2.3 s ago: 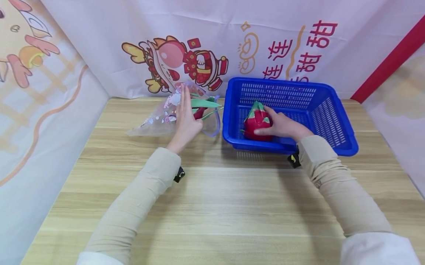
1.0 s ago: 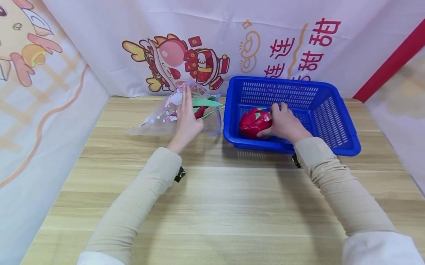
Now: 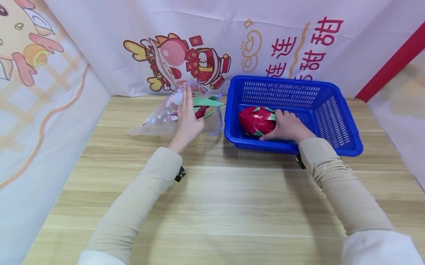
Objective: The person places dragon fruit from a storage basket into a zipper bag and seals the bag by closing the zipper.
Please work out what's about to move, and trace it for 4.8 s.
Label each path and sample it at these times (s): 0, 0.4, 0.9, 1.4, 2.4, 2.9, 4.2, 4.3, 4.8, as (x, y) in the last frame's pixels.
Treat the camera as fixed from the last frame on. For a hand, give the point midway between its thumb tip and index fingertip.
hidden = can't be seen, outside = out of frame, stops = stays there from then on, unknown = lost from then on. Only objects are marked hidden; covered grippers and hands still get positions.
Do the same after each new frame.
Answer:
red dragon fruit with green leaves: (257, 121) (255, 122) (256, 122) (258, 118) (216, 103) (211, 110) (201, 115) (199, 114) (192, 112)
clear zipper bag with purple seal: (175, 115) (174, 115) (174, 115) (174, 115) (169, 114) (169, 112) (173, 109) (172, 108) (179, 105)
left hand: (192, 103) (192, 103) (191, 102) (191, 102) (190, 103) (196, 101) (192, 95) (190, 94) (183, 89)
right hand: (264, 126) (262, 125) (265, 124) (267, 116) (227, 105) (216, 113) (206, 119) (205, 117) (201, 110)

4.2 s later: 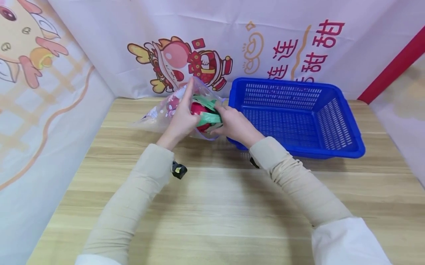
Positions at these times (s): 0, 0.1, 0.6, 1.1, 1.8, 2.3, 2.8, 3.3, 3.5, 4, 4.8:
red dragon fruit with green leaves: (203, 116) (202, 116) (195, 113) (190, 117) (192, 119) (188, 118) (172, 116) (170, 125) (172, 127) (178, 123) (181, 124)
clear zipper bag with purple seal: (175, 110) (175, 110) (181, 107) (183, 106) (186, 106) (186, 105) (180, 98) (183, 108) (184, 109) (192, 108) (198, 111)
red dragon fruit with green leaves: hidden hidden hidden hidden (190, 101) (186, 101) (193, 105) (205, 124) (206, 124) (211, 121) (214, 121)
left hand: (194, 97) (192, 95) (185, 91) (179, 89) (184, 93) (175, 89) (149, 60) (132, 60) (135, 65) (148, 71) (167, 80)
right hand: (208, 120) (207, 119) (203, 111) (203, 107) (212, 106) (212, 106) (214, 88) (213, 84) (214, 78) (219, 73) (227, 88)

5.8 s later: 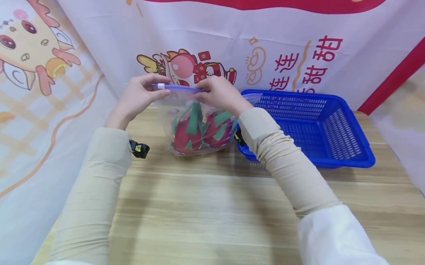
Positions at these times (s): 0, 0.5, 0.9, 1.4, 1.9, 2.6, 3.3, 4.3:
left hand: (169, 88) (168, 84) (168, 83) (172, 86) (166, 81) (182, 87) (169, 80) (187, 90)
right hand: (190, 94) (185, 86) (174, 94) (173, 95) (181, 95) (182, 92) (193, 92) (194, 91)

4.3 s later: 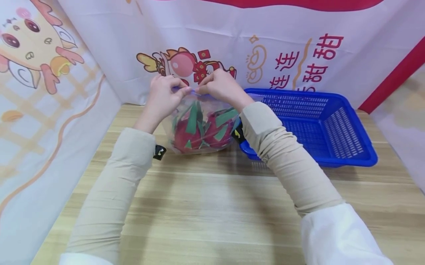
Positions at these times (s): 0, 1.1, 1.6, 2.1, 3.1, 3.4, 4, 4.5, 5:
left hand: (187, 89) (194, 91) (190, 88) (188, 87) (188, 89) (187, 91) (182, 93) (181, 95) (172, 108)
right hand: (195, 91) (208, 93) (209, 91) (223, 89) (239, 90) (238, 94) (229, 97) (222, 97) (224, 97)

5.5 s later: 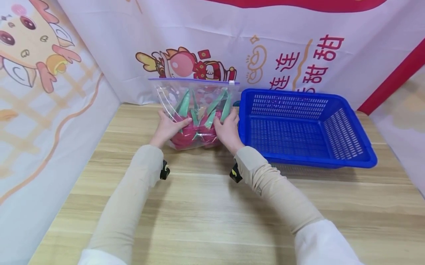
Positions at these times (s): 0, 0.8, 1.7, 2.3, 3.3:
red dragon fruit with green leaves: (184, 129) (184, 127) (174, 130) (161, 130) (161, 126)
clear zipper bag with purple seal: (196, 113) (195, 111) (189, 113) (179, 116) (180, 117)
red dragon fruit with green leaves: (211, 126) (212, 124) (204, 128) (190, 132) (189, 129)
left hand: (174, 113) (175, 113) (166, 110) (150, 110) (148, 111)
right hand: (223, 111) (217, 118) (206, 117) (195, 122) (197, 122)

